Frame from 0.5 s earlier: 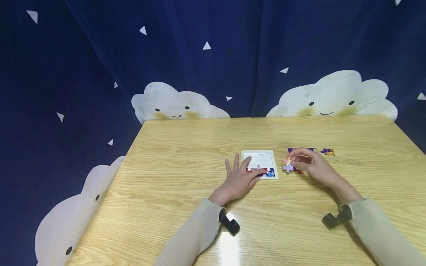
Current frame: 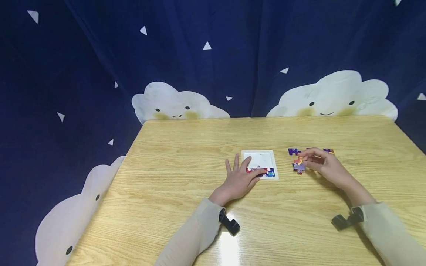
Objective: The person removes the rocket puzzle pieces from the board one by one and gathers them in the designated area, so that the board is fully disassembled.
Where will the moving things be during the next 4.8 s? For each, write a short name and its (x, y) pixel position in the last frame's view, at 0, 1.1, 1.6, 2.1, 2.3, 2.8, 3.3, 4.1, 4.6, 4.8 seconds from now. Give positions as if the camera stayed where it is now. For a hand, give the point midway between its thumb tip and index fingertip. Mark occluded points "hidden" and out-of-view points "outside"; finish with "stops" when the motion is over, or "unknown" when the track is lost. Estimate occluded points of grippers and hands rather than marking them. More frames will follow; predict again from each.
orange and purple puzzle piece: (299, 165) (323, 166) (333, 167) stops
right hand: (302, 160) (327, 160) (336, 160) (337, 160) (336, 160) (334, 161) (333, 160) (273, 161) (257, 165) (257, 166)

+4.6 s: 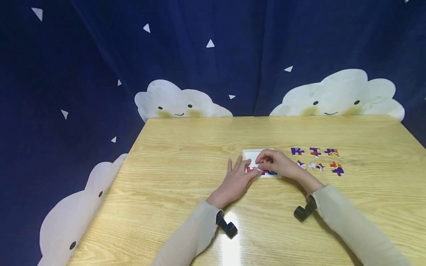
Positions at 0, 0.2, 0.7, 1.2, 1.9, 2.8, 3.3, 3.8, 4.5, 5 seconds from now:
red corner puzzle piece: (250, 170) (250, 170) (250, 170) (251, 170) (251, 170) (251, 170) (252, 169) (254, 168) (266, 170) (277, 174)
right hand: (259, 164) (259, 165) (257, 166) (256, 170) (256, 168) (257, 168) (257, 166) (259, 165) (272, 167) (283, 171)

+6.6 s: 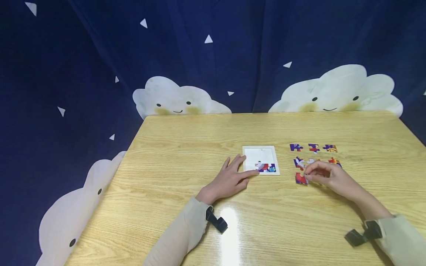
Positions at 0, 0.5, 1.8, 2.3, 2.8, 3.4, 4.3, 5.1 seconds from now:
right hand: (307, 175) (307, 176) (292, 169) (268, 163) (263, 165) stops

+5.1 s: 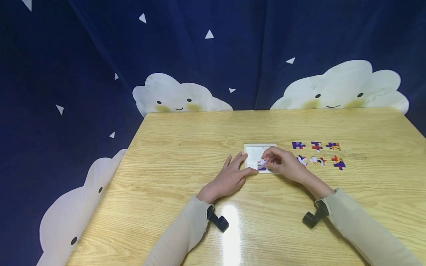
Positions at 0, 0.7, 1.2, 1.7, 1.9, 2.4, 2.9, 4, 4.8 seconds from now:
white and purple puzzle piece: (262, 165) (264, 165) (269, 167) (281, 170) (285, 170) (294, 173) (305, 176) (323, 177) (324, 178)
right hand: (264, 163) (266, 161) (272, 163) (284, 166) (288, 166) (297, 167) (308, 170) (324, 171) (325, 172)

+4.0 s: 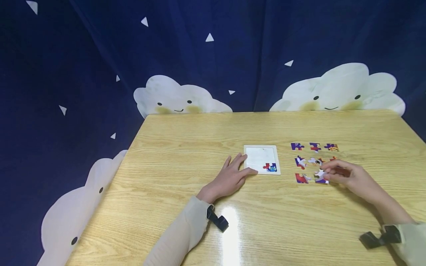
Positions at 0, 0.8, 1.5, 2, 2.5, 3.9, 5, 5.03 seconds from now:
right hand: (323, 171) (324, 172) (324, 174) (321, 172) (307, 169) (270, 167) stops

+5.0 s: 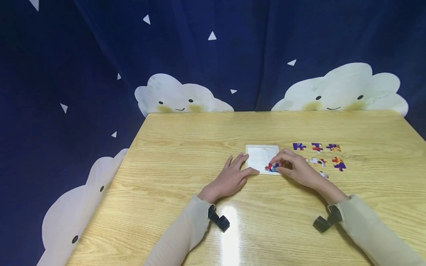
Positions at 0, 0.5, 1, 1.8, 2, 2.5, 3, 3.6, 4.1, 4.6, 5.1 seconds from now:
blue and red puzzle piece: (272, 167) (272, 168) (276, 169) (292, 172) (297, 172) (308, 174) (320, 176) (333, 178) (341, 179) (344, 180) hidden
right hand: (274, 166) (276, 165) (280, 165) (295, 167) (300, 168) (310, 169) (322, 172) (335, 173) (343, 174) (346, 174) unknown

